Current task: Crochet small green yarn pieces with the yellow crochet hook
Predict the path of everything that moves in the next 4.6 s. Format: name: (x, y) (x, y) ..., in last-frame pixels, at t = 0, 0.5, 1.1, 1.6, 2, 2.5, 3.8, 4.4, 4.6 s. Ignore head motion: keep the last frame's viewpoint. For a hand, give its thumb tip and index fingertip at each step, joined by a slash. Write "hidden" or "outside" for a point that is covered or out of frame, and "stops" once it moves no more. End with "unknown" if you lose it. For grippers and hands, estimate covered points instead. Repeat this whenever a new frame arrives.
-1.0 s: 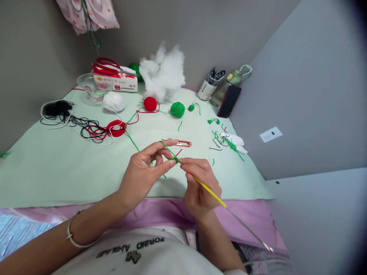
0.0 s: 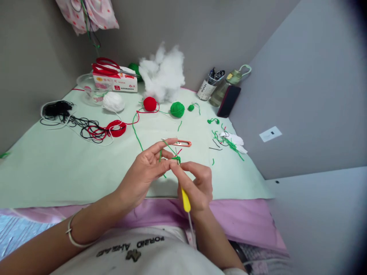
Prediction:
yellow crochet hook: (186, 199) (216, 165) (221, 167) (219, 160) (220, 174) (222, 166) (215, 158) (196, 195) (217, 173)
left hand: (180, 157)/(180, 140) (183, 162)/(186, 146) (178, 156)/(180, 148) (180, 158)/(182, 141) (178, 160)/(178, 142) (179, 158)/(183, 145) (178, 157)/(183, 150) (179, 159)/(180, 143) (178, 156)/(182, 147)
right hand: (181, 170)/(173, 164) (197, 159)/(189, 160) (199, 160)/(191, 158) (203, 157)/(192, 159) (196, 167)/(185, 166) (200, 160)/(189, 160) (200, 154)/(191, 157) (180, 171)/(172, 163) (191, 164)/(182, 160)

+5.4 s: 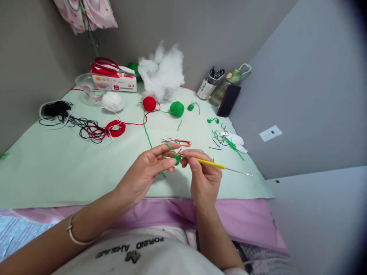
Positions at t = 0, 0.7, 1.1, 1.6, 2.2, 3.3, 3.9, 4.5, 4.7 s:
yellow crochet hook: (210, 163) (220, 174) (220, 169) (217, 176) (212, 167) (216, 157) (233, 195) (227, 180) (221, 181)
small green crochet piece: (177, 160) (175, 161) (174, 162) (175, 161) (177, 161) (176, 161) (182, 165) (178, 163) (178, 163)
right hand: (191, 156)/(184, 155) (196, 166)/(186, 163) (197, 164)/(186, 162) (190, 168)/(182, 164) (190, 160)/(182, 157) (201, 156)/(190, 158) (204, 177)/(192, 171) (201, 170)/(189, 168) (196, 169)/(186, 167)

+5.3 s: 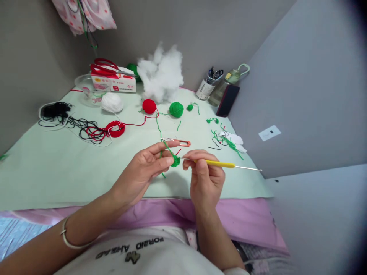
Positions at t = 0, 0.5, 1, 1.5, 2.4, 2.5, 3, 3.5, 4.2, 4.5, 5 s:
yellow crochet hook: (218, 163) (213, 163) (216, 161) (213, 156) (218, 171) (218, 162) (213, 165) (207, 163) (214, 158) (214, 175) (221, 164)
left hand: (176, 153)/(181, 142) (179, 158)/(183, 146) (177, 155)/(180, 146) (178, 155)/(180, 148) (177, 155)/(181, 145) (175, 153)/(180, 143) (180, 158)/(183, 147) (178, 157)/(181, 147) (176, 156)/(181, 149) (176, 158)/(178, 146) (177, 154)/(182, 146)
right hand: (199, 158)/(191, 159) (194, 158)/(187, 158) (196, 157)/(187, 155) (199, 153)/(191, 155) (191, 163)/(182, 159) (198, 158)/(189, 158) (190, 157)/(182, 157) (191, 156)/(183, 156) (200, 155)/(190, 156) (192, 165)/(183, 160) (198, 159)/(189, 157)

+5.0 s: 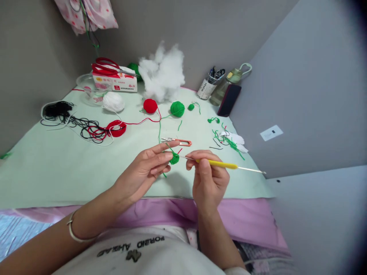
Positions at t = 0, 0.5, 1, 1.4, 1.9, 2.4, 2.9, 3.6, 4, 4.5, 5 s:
yellow crochet hook: (221, 164) (222, 166) (215, 156) (203, 191) (188, 191) (212, 163) (219, 162) (217, 159) (214, 186) (206, 193) (220, 165)
left hand: (177, 154)/(182, 145) (176, 152)/(181, 146) (176, 158)/(181, 147) (176, 158)/(176, 139) (178, 158)/(179, 144) (178, 158)/(180, 144) (178, 156)/(175, 138) (178, 160)/(179, 141) (174, 162)/(177, 142) (172, 161)/(176, 145) (177, 155)/(180, 141)
right hand: (198, 159)/(189, 157) (195, 159)/(187, 156) (201, 154)/(190, 156) (184, 171)/(176, 167) (180, 168)/(173, 160) (192, 157)/(183, 157) (201, 158)/(191, 158) (203, 157)/(191, 159) (191, 172)/(180, 169) (183, 173)/(174, 168) (199, 160)/(188, 159)

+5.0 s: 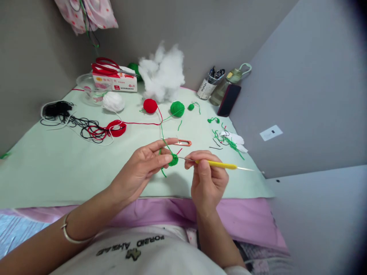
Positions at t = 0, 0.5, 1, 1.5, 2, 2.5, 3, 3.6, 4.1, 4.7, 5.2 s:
yellow crochet hook: (220, 164) (224, 163) (215, 156) (219, 170) (214, 165) (219, 160) (216, 158) (189, 190) (189, 184) (213, 155) (209, 187)
right hand: (199, 159)/(188, 159) (198, 158)/(189, 156) (201, 154)/(189, 157) (195, 164)/(185, 159) (196, 158)/(186, 157) (197, 156)/(189, 155) (200, 156)/(190, 157) (181, 166)/(173, 161) (181, 164)/(174, 156) (198, 153)/(188, 155) (186, 172)/(177, 165)

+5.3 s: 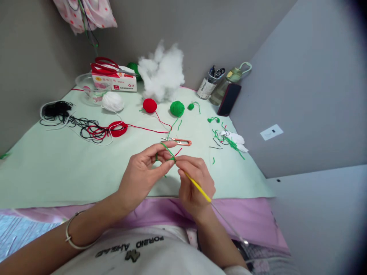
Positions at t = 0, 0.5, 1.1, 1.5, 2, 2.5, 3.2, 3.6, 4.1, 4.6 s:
yellow crochet hook: (200, 189) (209, 163) (209, 161) (227, 162) (224, 164) (220, 174) (210, 166) (213, 158) (215, 158) (188, 192)
small green crochet piece: (173, 160) (176, 162) (175, 162) (182, 172) (174, 161) (172, 160) (174, 161) (172, 159) (172, 161) (174, 157)
left hand: (177, 160)/(177, 145) (178, 158)/(181, 146) (177, 157)/(180, 146) (180, 173)/(187, 154) (176, 162)/(180, 148) (173, 161)/(178, 147) (178, 158)/(179, 142) (175, 153)/(178, 145) (173, 158)/(177, 147) (176, 156)/(178, 144)
right hand: (179, 171)/(171, 163) (191, 156)/(182, 156) (191, 155)/(182, 155) (216, 163)/(204, 169) (205, 160)/(193, 162) (193, 167)/(184, 163) (186, 160)/(177, 157) (195, 155)/(186, 155) (198, 156)/(187, 157) (178, 169)/(171, 161)

